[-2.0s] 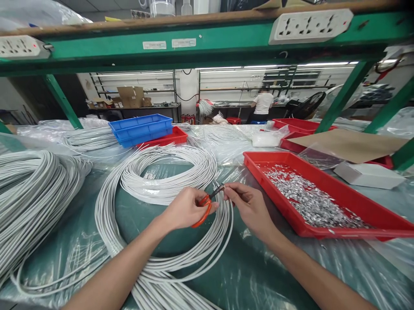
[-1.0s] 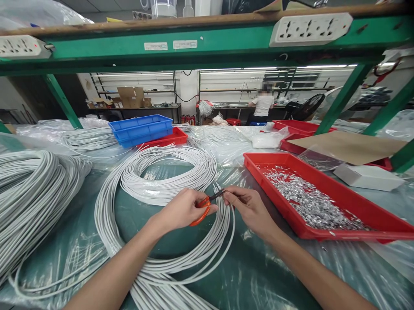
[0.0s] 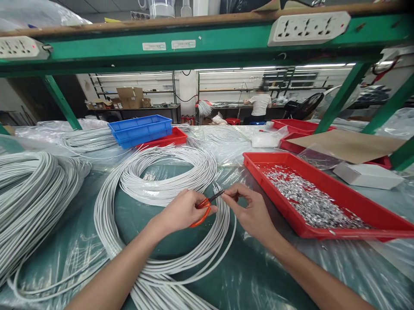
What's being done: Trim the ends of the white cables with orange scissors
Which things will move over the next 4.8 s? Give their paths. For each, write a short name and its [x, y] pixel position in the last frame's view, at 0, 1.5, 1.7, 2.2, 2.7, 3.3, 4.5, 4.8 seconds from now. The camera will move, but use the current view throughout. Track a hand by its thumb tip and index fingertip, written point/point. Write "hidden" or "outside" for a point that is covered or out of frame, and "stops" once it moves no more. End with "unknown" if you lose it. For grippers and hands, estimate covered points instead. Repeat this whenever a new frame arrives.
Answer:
white cable: [231, 242] [232, 242] [232, 243] [231, 248] [231, 250] stops
left hand: [216, 209]/[194, 211] [212, 199]/[195, 208] [217, 197]/[209, 205] [209, 203]/[213, 204] [207, 208]/[208, 209] [207, 207]/[207, 209] [219, 201]/[217, 200] [220, 204]/[213, 203]
right hand: [223, 193]/[226, 200] [221, 192]/[222, 201] [220, 194]/[219, 202] [218, 199]/[215, 206] [216, 202]/[214, 206] [217, 202]/[213, 205] [219, 195]/[218, 210] [217, 196]/[218, 211]

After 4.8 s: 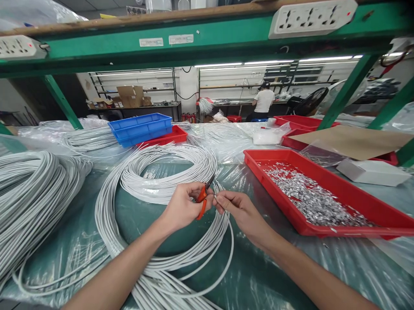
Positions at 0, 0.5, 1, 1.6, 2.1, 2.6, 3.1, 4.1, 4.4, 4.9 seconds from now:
white cable: [232, 250] [231, 249] [231, 249] [231, 250] [232, 252] [232, 250] [232, 250] [228, 240] [230, 239] [231, 239]
left hand: [218, 202]/[212, 200] [214, 203]/[211, 201] [218, 198]/[213, 198] [218, 200]/[210, 200] [218, 201]/[212, 201] [212, 193]/[211, 197] [216, 193]/[214, 197] [215, 199]/[198, 203] [216, 206]/[196, 207] [216, 206]/[194, 207]
right hand: [216, 194]/[217, 209] [216, 193]/[216, 208] [218, 191]/[217, 204] [217, 194]/[218, 208] [218, 195]/[219, 208] [220, 193]/[217, 205] [218, 195]/[217, 207] [224, 185]/[220, 191] [224, 186]/[220, 191] [225, 187]/[227, 200]

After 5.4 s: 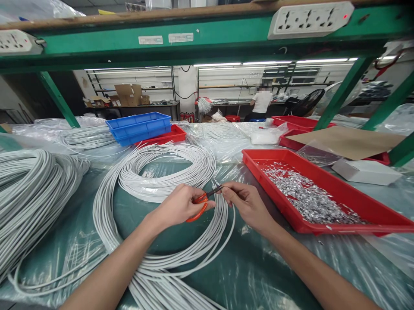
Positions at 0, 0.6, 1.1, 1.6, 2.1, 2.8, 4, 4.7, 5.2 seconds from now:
orange-handled scissors: [203, 200] [205, 203] [198, 190] [199, 193] [193, 188] [203, 197] [201, 195] [205, 198] [205, 200]
white cable: [228, 238] [229, 239] [229, 246] [230, 247] [225, 243] [228, 241] stops
left hand: [212, 205]/[191, 205] [216, 206]/[197, 214] [216, 191]/[209, 194] [218, 189]/[208, 203] [209, 183]/[203, 194] [207, 198]/[193, 203] [211, 197]/[192, 201] [213, 201]/[197, 204] [215, 201]/[198, 205]
right hand: [222, 188]/[223, 198] [222, 189]/[224, 196] [216, 195]/[215, 205] [215, 198]/[214, 207] [215, 195]/[209, 189] [220, 189]/[216, 186] [220, 190]/[215, 185] [218, 192]/[217, 190] [219, 191]/[217, 192]

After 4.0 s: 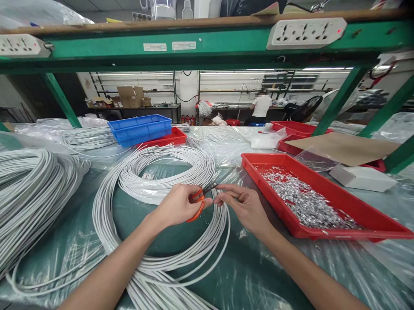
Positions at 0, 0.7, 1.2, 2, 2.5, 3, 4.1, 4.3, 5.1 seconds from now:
left hand: [211, 200]/[191, 203] [212, 203]/[197, 206] [215, 203]/[198, 208] [210, 195]/[203, 209] [216, 194]/[213, 197] [216, 196]/[211, 205] [202, 205]/[201, 207] [202, 198]/[197, 203] [210, 205]/[191, 205]
right hand: [219, 192]/[215, 188] [217, 195]/[216, 193] [218, 194]/[217, 195] [215, 196]/[213, 195] [216, 195]/[214, 196] [213, 201]/[208, 183] [212, 198]/[214, 206] [211, 198]/[212, 203] [222, 188]/[217, 191]

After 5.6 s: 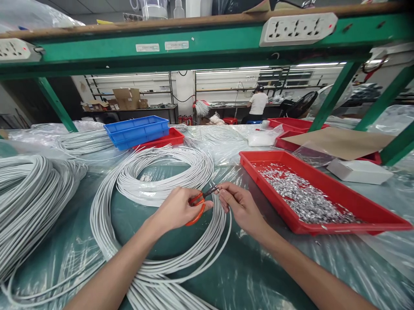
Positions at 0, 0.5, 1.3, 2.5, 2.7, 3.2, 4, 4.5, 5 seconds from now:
orange-handled scissors: [201, 201] [200, 202] [201, 205] [201, 204] [202, 204] [202, 206] [202, 205] [202, 205] [195, 195]
left hand: [209, 204]/[189, 207] [208, 206]/[189, 207] [212, 212]/[192, 212] [211, 210]/[188, 209] [211, 209]/[190, 210] [210, 209]/[192, 209] [213, 210]/[189, 210] [215, 208]/[192, 212] [211, 193]/[206, 198]
right hand: [219, 189]/[215, 193] [218, 189]/[215, 194] [217, 194]/[214, 202] [215, 196]/[217, 205] [218, 196]/[215, 200] [215, 196]/[212, 203] [216, 197]/[217, 206] [218, 195]/[217, 203] [218, 193]/[212, 202]

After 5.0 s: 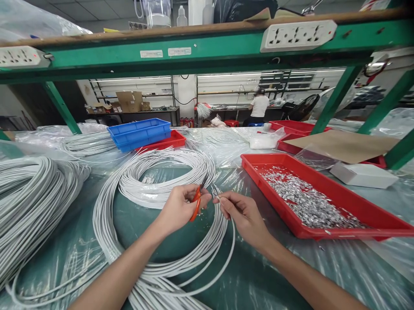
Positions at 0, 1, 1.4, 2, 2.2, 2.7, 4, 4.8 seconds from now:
white cable: [232, 250] [232, 257] [234, 252] [236, 251] [235, 251] [233, 249] [232, 256] [225, 261]
left hand: [213, 196]/[208, 200] [216, 198]/[210, 208] [210, 204]/[195, 207] [209, 202]/[198, 207] [209, 202]/[197, 208] [210, 198]/[197, 207] [211, 207]/[210, 208] [210, 202]/[203, 208]
right hand: [219, 196]/[214, 205] [214, 201]/[212, 213] [223, 190]/[221, 200] [222, 192]/[220, 203] [221, 191]/[220, 202] [220, 193]/[218, 202] [212, 201]/[211, 213] [211, 200]/[208, 209]

